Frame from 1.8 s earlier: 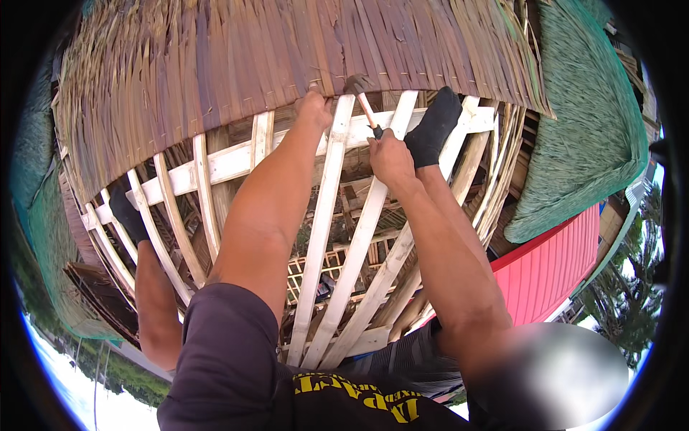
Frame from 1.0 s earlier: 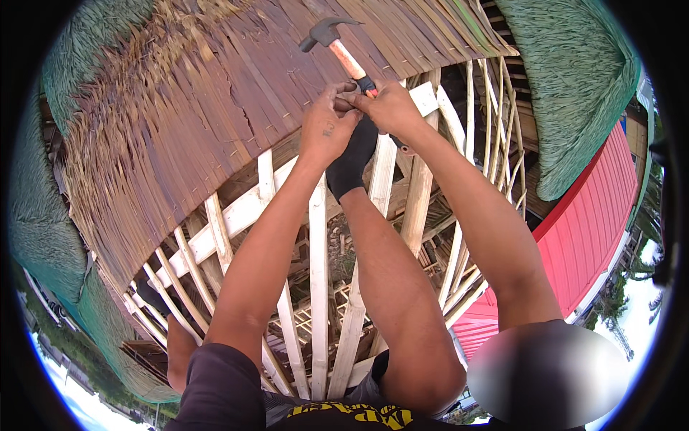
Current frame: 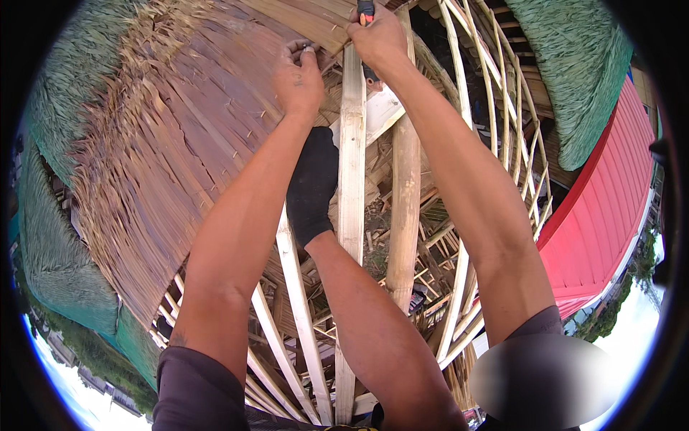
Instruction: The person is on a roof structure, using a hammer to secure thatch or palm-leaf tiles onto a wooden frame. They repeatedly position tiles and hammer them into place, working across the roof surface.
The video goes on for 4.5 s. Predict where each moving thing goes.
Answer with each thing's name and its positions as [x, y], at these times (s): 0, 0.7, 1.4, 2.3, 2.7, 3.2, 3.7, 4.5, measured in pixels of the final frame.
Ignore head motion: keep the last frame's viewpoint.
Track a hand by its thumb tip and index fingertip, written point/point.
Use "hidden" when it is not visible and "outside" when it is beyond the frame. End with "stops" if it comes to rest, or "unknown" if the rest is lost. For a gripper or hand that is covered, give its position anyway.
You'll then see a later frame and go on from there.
claw hammer with orange and black handle: [366, 8] [369, 19] [378, 38] [229, 379] outside outside outside [286, 149]
left hand: [307, 46]/[303, 39] [341, 63]/[336, 59] [340, 66]/[330, 57] [216, 388]/[212, 371] outside outside outside [253, 180]/[252, 170]
right hand: [343, 23]/[351, 20] [366, 52]/[379, 51] [382, 82]/[402, 75] [269, 402]/[283, 380] outside outside outside [312, 191]/[327, 174]

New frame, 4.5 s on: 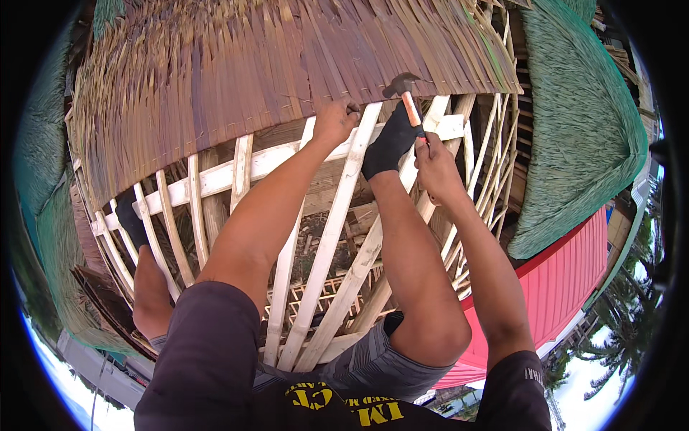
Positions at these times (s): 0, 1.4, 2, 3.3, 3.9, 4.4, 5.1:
claw hammer with orange and black handle: [412, 112] [382, 80] [148, 350] [192, 368] [199, 377] [190, 393] [184, 418]
brown palm-leaf thatch panel: [102, 296] [102, 296] [102, 296] [204, 369] [196, 392] [195, 425] [188, 401]
left hand: [355, 116]/[354, 109] [333, 158]/[323, 140] [153, 331]/[146, 319] [213, 371]/[207, 369] [209, 399]/[200, 397] outside [189, 419]/[179, 415]
right hand: [417, 142]/[420, 140] [391, 118]/[400, 114] [166, 364]/[166, 355] [202, 374]/[198, 364] [209, 385]/[204, 372] [203, 401]/[199, 391] [192, 420]/[182, 415]

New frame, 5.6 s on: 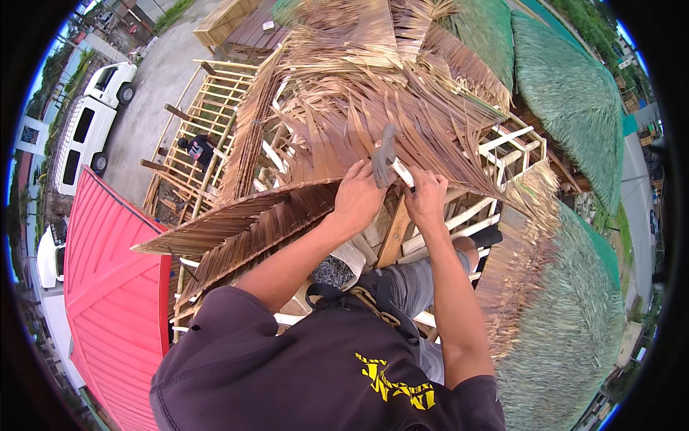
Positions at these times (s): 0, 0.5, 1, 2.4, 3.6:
claw hammer with orange and black handle: [402, 172] [509, 171] [470, 217] [468, 324] [471, 364]
brown palm-leaf thatch panel: [350, 151] [327, 120] [424, 149] [496, 299] [508, 319]
left hand: [384, 191]/[391, 172] [308, 240]/[303, 214] [417, 152]/[420, 161] [349, 277]/[348, 274] [517, 236]/[514, 231]
right hand: [405, 189]/[407, 173] [501, 183]/[504, 164] [479, 227]/[483, 204] [477, 313]/[478, 310] [479, 354]/[483, 353]

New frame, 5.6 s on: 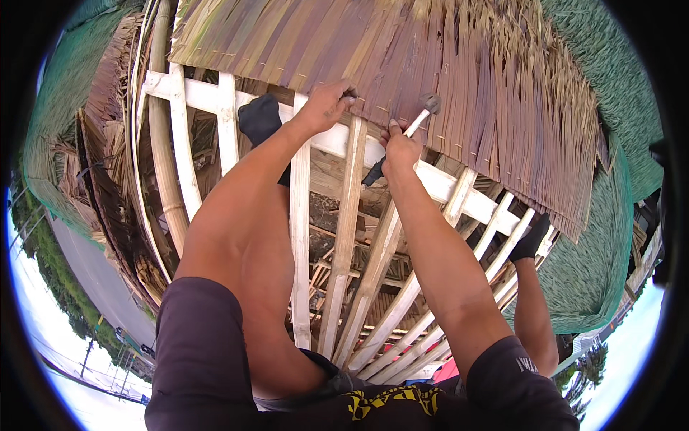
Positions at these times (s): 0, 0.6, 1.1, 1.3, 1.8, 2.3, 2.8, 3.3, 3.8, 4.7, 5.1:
claw hammer with orange and black handle: [409, 131] [399, 137] [391, 135] [392, 142] [396, 138] [427, 106] [339, 271] [260, 391] [255, 384] [198, 405] [211, 122]
brown palm-leaf thatch panel: [404, 70] [409, 70] [433, 80] stops
left hand: [352, 99]/[352, 92] [353, 113]/[351, 104] [350, 112]/[352, 100] [340, 116]/[332, 103] [340, 102]/[330, 98] [333, 119]/[329, 113] [245, 243]/[243, 210] [296, 418]/[295, 411] [298, 395]/[296, 388] [215, 386]/[218, 379] [160, 139]/[163, 131]
right hand: [391, 122]/[397, 123] [395, 175]/[401, 172] [390, 169]/[397, 173] [393, 172]/[399, 178] [399, 170]/[405, 176] [412, 152]/[417, 151] [351, 311]/[362, 302] [274, 403]/[284, 385] [279, 396]/[287, 382] [229, 420]/[239, 413] [220, 170]/[239, 175]

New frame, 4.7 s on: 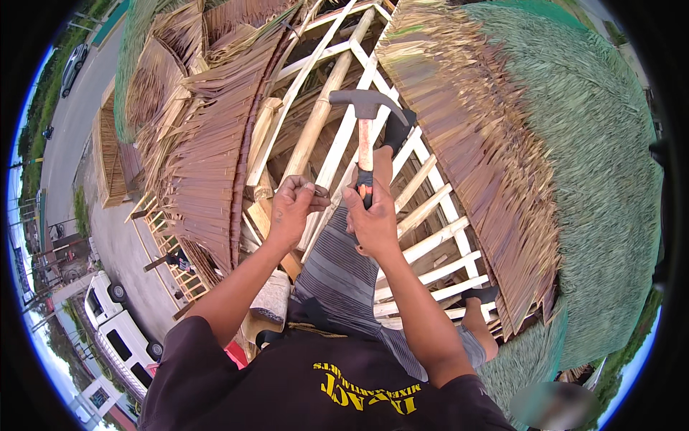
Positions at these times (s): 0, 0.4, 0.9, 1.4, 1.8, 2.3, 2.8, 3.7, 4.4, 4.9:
claw hammer with orange and black handle: [366, 148] [420, 98] [400, 79] [393, 66] [390, 67] [410, 61] [410, 88] [419, 93] [437, 95] [428, 160]
left hand: [310, 182]/[312, 183] [362, 75]/[362, 74] [375, 60]/[373, 57] [377, 61]/[375, 59] [375, 60]/[373, 56] [369, 60]/[371, 52] [396, 105]/[398, 99] [395, 93]/[395, 90] [385, 85]/[397, 82] [348, 148]/[357, 140]
right hand: [345, 187]/[349, 194] [409, 113]/[410, 122] [394, 91]/[400, 98] [387, 77]/[393, 83] [388, 75]/[392, 82] [397, 66]/[400, 72] [399, 98]/[401, 105] [414, 104]/[414, 110] [419, 101]/[420, 107] [417, 181]/[418, 193]

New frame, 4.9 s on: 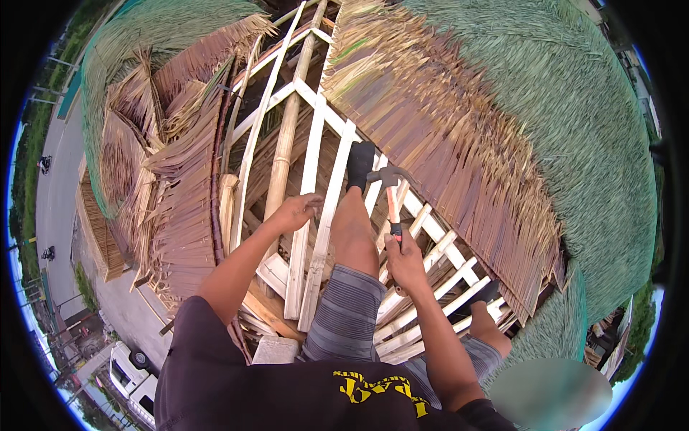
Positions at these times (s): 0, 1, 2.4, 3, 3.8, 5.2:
claw hammer with orange and black handle: [393, 208] [317, 307] [451, 254] [477, 249] [471, 252] [511, 281]
left hand: [313, 210]/[320, 198] [294, 362]/[289, 355] [425, 216]/[425, 213] [450, 229]/[450, 225] [436, 217]/[434, 218] [498, 282]/[498, 280]
right hand: [386, 234]/[390, 244] [328, 322]/[340, 310] [441, 272]/[440, 278] [467, 263]/[468, 267] [460, 266]/[458, 271] [503, 289]/[502, 290]

